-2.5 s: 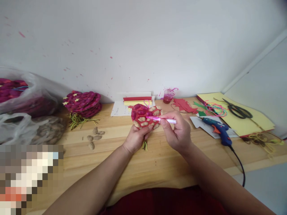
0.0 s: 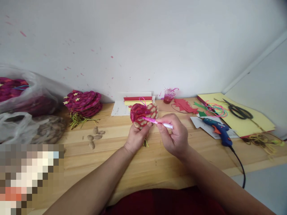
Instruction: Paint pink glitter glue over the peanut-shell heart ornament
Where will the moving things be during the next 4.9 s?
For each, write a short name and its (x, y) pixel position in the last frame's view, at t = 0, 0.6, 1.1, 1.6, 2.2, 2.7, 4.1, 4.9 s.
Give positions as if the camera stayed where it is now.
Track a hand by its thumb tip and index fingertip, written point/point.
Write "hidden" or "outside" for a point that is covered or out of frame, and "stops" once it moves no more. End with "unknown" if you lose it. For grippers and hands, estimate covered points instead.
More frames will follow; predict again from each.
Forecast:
red peanut-shell ornament: (143, 115) (144, 115) (144, 115) (145, 116) (145, 117) (146, 118) (149, 117) (148, 120)
left hand: (154, 123)/(146, 133) (154, 123)/(145, 133) (154, 123)/(147, 132) (156, 124)/(153, 126) (153, 124)/(151, 127) (156, 125)/(154, 118) (153, 127)/(151, 125) (150, 126)/(144, 108)
right hand: (159, 125)/(156, 122) (158, 126)/(156, 123) (160, 123)/(157, 121) (162, 121)/(160, 119) (162, 118)/(160, 118) (162, 117)/(160, 117) (162, 122)/(160, 120) (159, 122)/(157, 121)

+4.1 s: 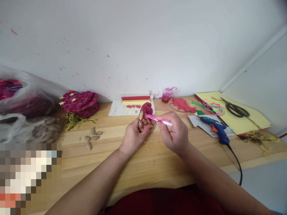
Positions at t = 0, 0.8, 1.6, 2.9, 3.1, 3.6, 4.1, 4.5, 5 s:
pink and white brush pen: (159, 120) (158, 120) (159, 118) (177, 86) (171, 90) (172, 87) (172, 89) (155, 108) (153, 109)
left hand: (151, 127)/(149, 125) (148, 126)/(142, 107) (147, 125)/(142, 106) (147, 124)/(141, 108) (147, 124)/(141, 107) (147, 123)/(141, 107) (145, 120)/(141, 108) (144, 122)/(141, 107) (145, 123)/(143, 109)
right hand: (159, 122)/(157, 120) (157, 122)/(154, 121) (160, 118)/(159, 118) (176, 82)/(177, 85) (169, 88)/(171, 91) (170, 86)/(172, 89) (173, 83)/(173, 88) (153, 106)/(154, 109) (154, 107)/(153, 108)

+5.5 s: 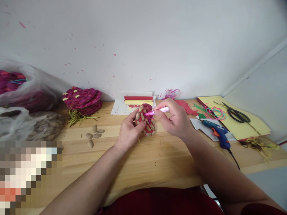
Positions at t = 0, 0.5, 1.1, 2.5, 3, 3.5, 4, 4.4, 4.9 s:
pink and white brush pen: (157, 112) (156, 114) (158, 111) (160, 109) (162, 108) stops
left hand: (147, 122)/(145, 108) (147, 122)/(145, 109) (148, 121)/(145, 109) (148, 125)/(149, 111) stops
right hand: (156, 110)/(156, 112) (155, 113)/(155, 116) (157, 110)/(157, 112) (160, 107)/(160, 109) (162, 106)/(162, 108) (164, 103)/(164, 104) (163, 104)/(163, 105) stops

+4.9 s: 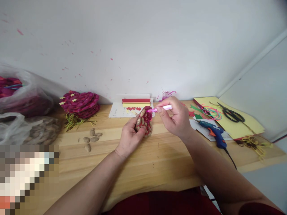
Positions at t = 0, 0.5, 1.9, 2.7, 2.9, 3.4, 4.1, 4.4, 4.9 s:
left hand: (145, 128)/(146, 114) (146, 124)/(145, 117) (146, 124)/(146, 117) (144, 128)/(147, 119) (145, 127)/(147, 120) (147, 124)/(144, 118) (145, 123)/(143, 118) (145, 123)/(140, 121) (144, 123)/(140, 122)
right hand: (158, 108)/(159, 109) (160, 105)/(159, 106) (158, 109)/(157, 109) (156, 114)/(155, 117) (156, 113)/(156, 116) (163, 102)/(162, 104) stops

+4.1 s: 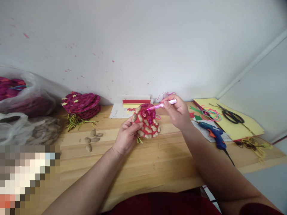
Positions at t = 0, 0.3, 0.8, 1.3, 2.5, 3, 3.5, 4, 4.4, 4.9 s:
pink and white brush pen: (162, 105) (162, 105) (161, 107) (161, 108) (160, 108) (155, 112) (157, 111) (158, 108) stops
left hand: (145, 123)/(143, 119) (145, 124)/(141, 122) (145, 124)/(140, 122) (145, 123)/(139, 122) (143, 121)/(137, 121) (144, 121)/(141, 119) (145, 122)/(141, 117) (144, 121)/(138, 121) (142, 121)/(134, 123) (142, 121)/(134, 122)
right hand: (164, 102)/(164, 105) (165, 102)/(164, 104) (163, 103)/(163, 106) (163, 104)/(162, 107) (161, 106)/(160, 107) (156, 111)/(155, 112) (156, 111)/(155, 111) (160, 106)/(159, 106) stops

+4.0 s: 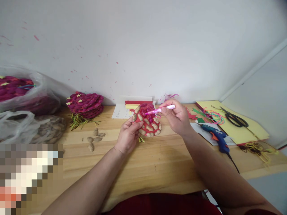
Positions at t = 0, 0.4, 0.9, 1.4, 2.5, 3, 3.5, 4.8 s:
pink and white brush pen: (161, 110) (161, 110) (162, 110) (162, 110) (164, 108) (173, 99) (174, 96) (177, 95)
left hand: (146, 122)/(140, 122) (145, 122)/(136, 124) (144, 122)/(136, 123) (144, 122)/(136, 123) (146, 123)/(139, 122) (149, 121)/(143, 123) (149, 121)/(145, 121) (148, 121)/(146, 119)
right hand: (162, 107)/(162, 108) (163, 107)/(162, 108) (163, 108)/(162, 108) (163, 108)/(162, 108) (165, 106)/(164, 107) (178, 96)/(176, 98) (172, 93)/(174, 96) (173, 93)/(174, 95)

